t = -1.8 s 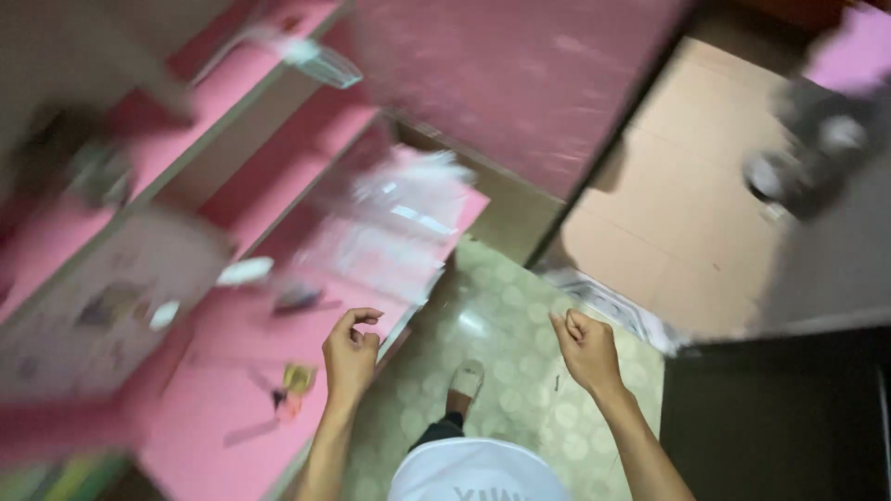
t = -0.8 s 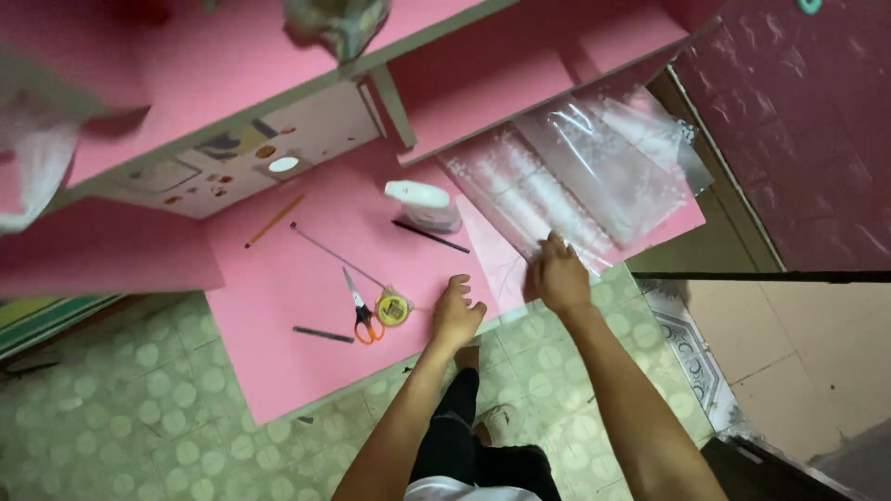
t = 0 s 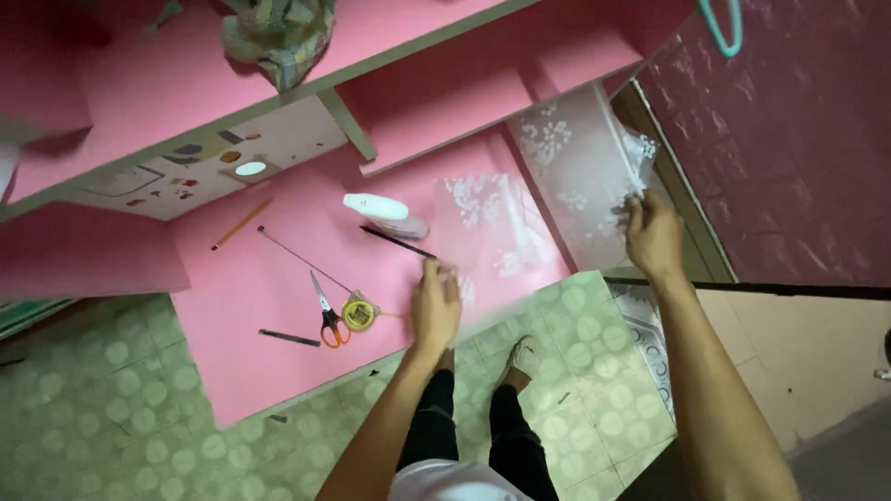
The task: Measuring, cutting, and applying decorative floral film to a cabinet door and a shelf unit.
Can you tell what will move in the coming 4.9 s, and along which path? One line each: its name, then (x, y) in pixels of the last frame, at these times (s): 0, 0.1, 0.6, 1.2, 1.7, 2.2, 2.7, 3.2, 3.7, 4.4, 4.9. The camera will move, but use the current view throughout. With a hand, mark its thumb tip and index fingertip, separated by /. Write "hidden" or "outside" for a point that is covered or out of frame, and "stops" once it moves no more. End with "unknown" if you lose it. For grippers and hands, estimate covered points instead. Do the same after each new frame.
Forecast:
notched translucent floral film sheet: (490, 244) (487, 255) (438, 323) (379, 240) (443, 239) (535, 426) (507, 462) (346, 442) (257, 420) (125, 453) (239, 353)
stack of translucent floral film sheets: (585, 174) (584, 171) (577, 173) hidden hidden hidden (551, 196) stops
yellow tape measure: (359, 315) (359, 315) (359, 315) (359, 315) (359, 315) (359, 315) (359, 315) (359, 315) (359, 315) (362, 306) (402, 297)
left hand: (451, 279)/(448, 269) (448, 283)/(443, 273) (374, 357)/(386, 321) (146, 335)/(113, 326) (184, 314)/(195, 280) (128, 462)/(93, 419) outside/(273, 498) (132, 445)/(121, 442) (144, 476)/(146, 458) (38, 498)/(61, 475) (134, 390)/(134, 379)
right hand: (633, 200)/(629, 203) (627, 200)/(624, 195) (590, 227)/(578, 212) (622, 239)/(608, 221) (751, 291)/(746, 274) outside (716, 483)/(706, 471) (536, 441)/(493, 408) (346, 378)/(342, 369) (349, 325)/(376, 292) (403, 323)/(425, 280)

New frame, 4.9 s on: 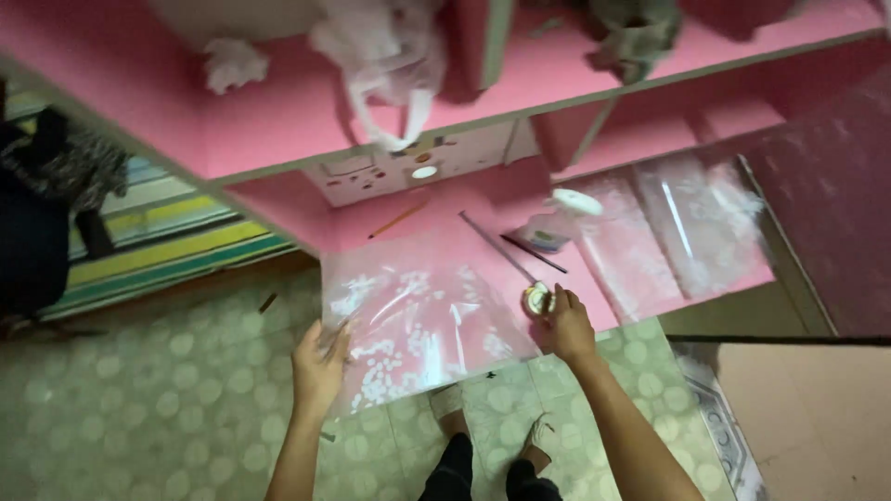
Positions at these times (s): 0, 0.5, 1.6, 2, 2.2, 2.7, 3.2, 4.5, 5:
notched translucent floral film sheet: (418, 317) (428, 309) (427, 295) (422, 301) (422, 307) (428, 311) (428, 310) (435, 303) (435, 303)
slim metal utility knife: (429, 325) (429, 325) (455, 364) (522, 393) (555, 374) (548, 331) hidden (465, 283) (449, 281)
orange-yellow pencil: (398, 218) (398, 218) (398, 218) (398, 218) (398, 218) (398, 218) (398, 218) (417, 295) (422, 295)
left hand: (350, 327)/(346, 320) (361, 316)/(351, 303) (358, 315)/(335, 293) (427, 337)/(428, 306) (430, 347)/(428, 315) (451, 349)/(448, 317) (454, 338)/(454, 306) (427, 305)/(411, 282) (426, 301)/(422, 281)
right hand: (537, 322)/(558, 287) (536, 375)/(530, 361) (476, 376)/(477, 376) (530, 416)/(530, 400) (551, 397)/(551, 392) (525, 350)/(539, 350) (483, 338)/(491, 320) (446, 301)/(450, 302) (448, 297)/(440, 297)

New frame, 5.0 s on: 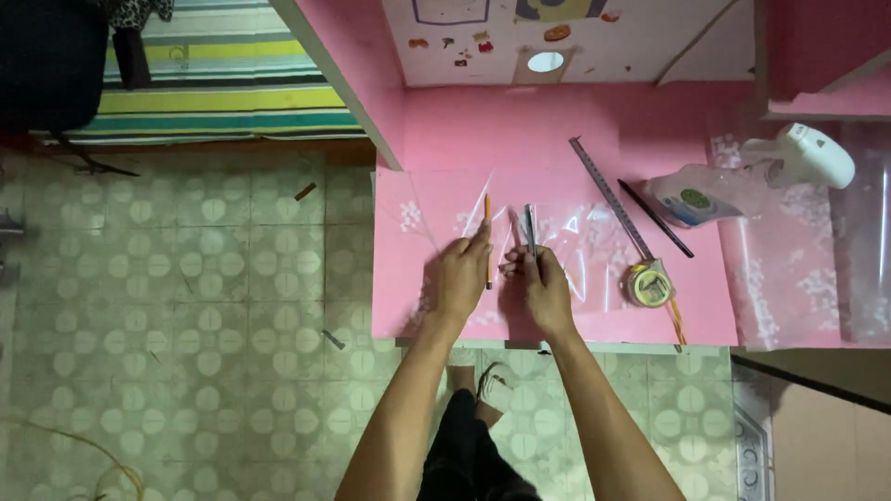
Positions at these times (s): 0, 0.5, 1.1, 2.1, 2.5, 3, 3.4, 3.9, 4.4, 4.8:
slim metal utility knife: (530, 232) (517, 236) (515, 257) (514, 255) (514, 256) (514, 256) (513, 255) (506, 248) (501, 242) (497, 240)
left hand: (490, 249)/(492, 223) (490, 250)/(491, 222) (489, 253)/(485, 223) (489, 278)/(488, 211) (497, 285)/(490, 215) (493, 287)/(491, 217) (493, 291)/(488, 215) (488, 283)/(489, 210) (483, 275)/(489, 212) (480, 275)/(488, 211)
right hand: (524, 253)/(512, 250) (505, 250)/(503, 261) (513, 276)/(516, 256) (512, 279)/(515, 258) (515, 279)/(519, 257) (511, 278)/(516, 257) (511, 277)/(516, 256) (505, 273)/(509, 248) stops

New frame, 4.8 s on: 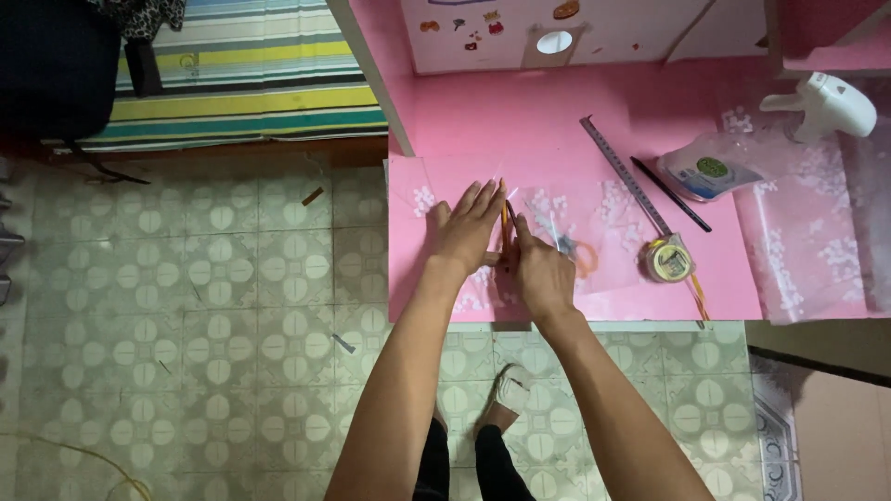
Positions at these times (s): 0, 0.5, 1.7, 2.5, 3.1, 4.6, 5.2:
slim metal utility knife: (512, 218) (513, 224) (513, 260) (512, 264) (540, 259) (515, 217) (514, 218)
orange-yellow pencil: (504, 225) (505, 225) (503, 227) (504, 227) (498, 227) (487, 200) (487, 202)
left hand: (496, 256)/(502, 191) (498, 259)/(505, 190) (511, 265)/(504, 191) (510, 265)/(504, 191) (503, 269)/(502, 189) (482, 225)/(473, 195) (483, 230)/(471, 199)
right hand: (519, 250)/(522, 217) (519, 260)/(519, 225) (531, 303)/(522, 263) (531, 301)/(522, 267) (542, 286)/(540, 274) (518, 226)/(518, 204) (528, 222)/(512, 202)

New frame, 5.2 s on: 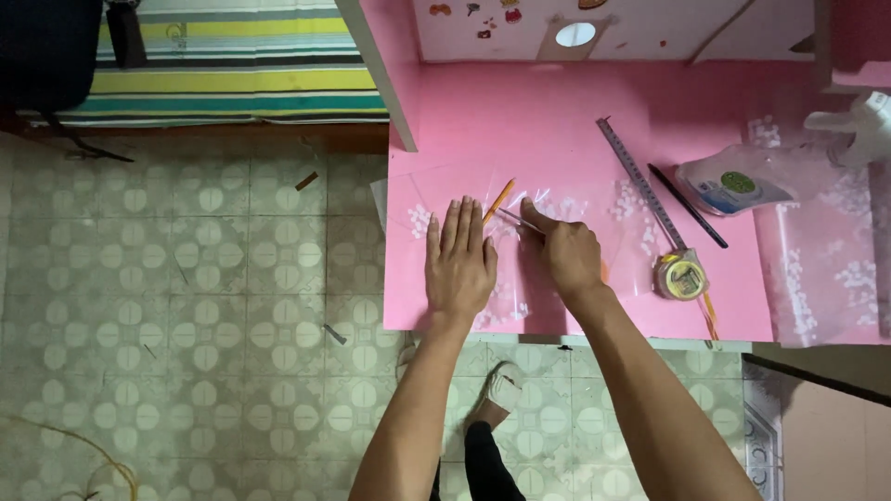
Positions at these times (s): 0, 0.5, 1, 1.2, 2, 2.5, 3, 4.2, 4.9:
notched translucent floral film sheet: (518, 249) (518, 249) (518, 249) (518, 249) (518, 249) (453, 276) (345, 428) hidden (635, 244)
slim metal utility knife: (521, 221) (535, 210) (580, 181) (586, 176) (556, 145) (573, 142) stops
orange-yellow pencil: (494, 206) (494, 204) (513, 153) (524, 123) (506, 120) stops
orange-handled scissors: (573, 258) (573, 258) (573, 258) (573, 258) (573, 258) (573, 258) (577, 270) outside outside
left hand: (490, 238)/(478, 204) (483, 227)/(481, 206) (496, 159)/(494, 162) (514, 125)/(510, 121) (464, 259)/(425, 182) (366, 288)/(348, 268) (237, 451)/(265, 395) unknown
right hand: (537, 230)/(521, 207) (540, 228)/(538, 214) (590, 198)/(577, 199) (598, 197)/(585, 196) (563, 162)/(576, 135) (593, 318)/(602, 292) (581, 287)/(595, 285) outside outside

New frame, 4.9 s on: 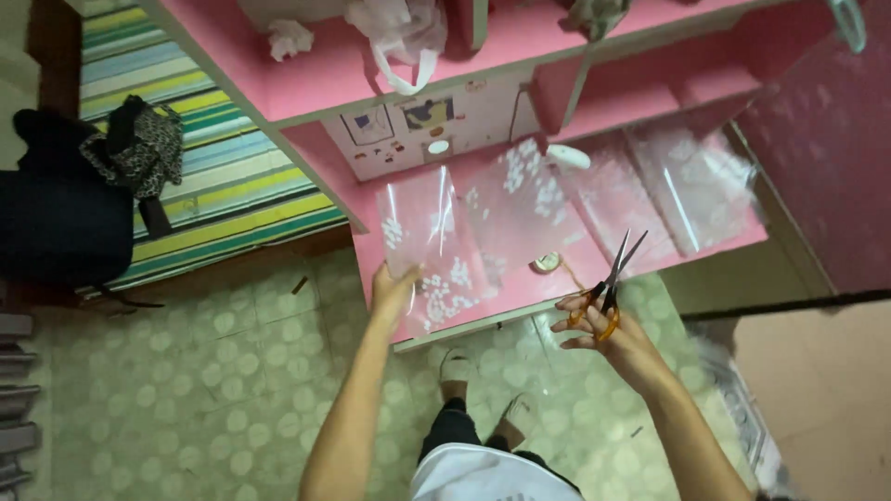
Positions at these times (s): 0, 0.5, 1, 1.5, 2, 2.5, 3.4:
notched translucent floral film sheet: (471, 237) (449, 260) (435, 224) (433, 249) stops
orange-handled scissors: (607, 289) (528, 301) (504, 278) (514, 262) (469, 255) (463, 236) (386, 220)
left hand: (420, 266)/(407, 260) (422, 275)/(390, 270) (396, 252)/(406, 240) (386, 286)/(396, 284) (453, 260)/(444, 230) (434, 269)/(447, 244) (426, 259)/(432, 197)
right hand: (589, 304)/(568, 306) (524, 327)/(533, 340) (503, 299)/(503, 309) (511, 279)/(510, 290) (473, 286)/(484, 291) (472, 264)/(485, 266) (527, 239)/(526, 219)

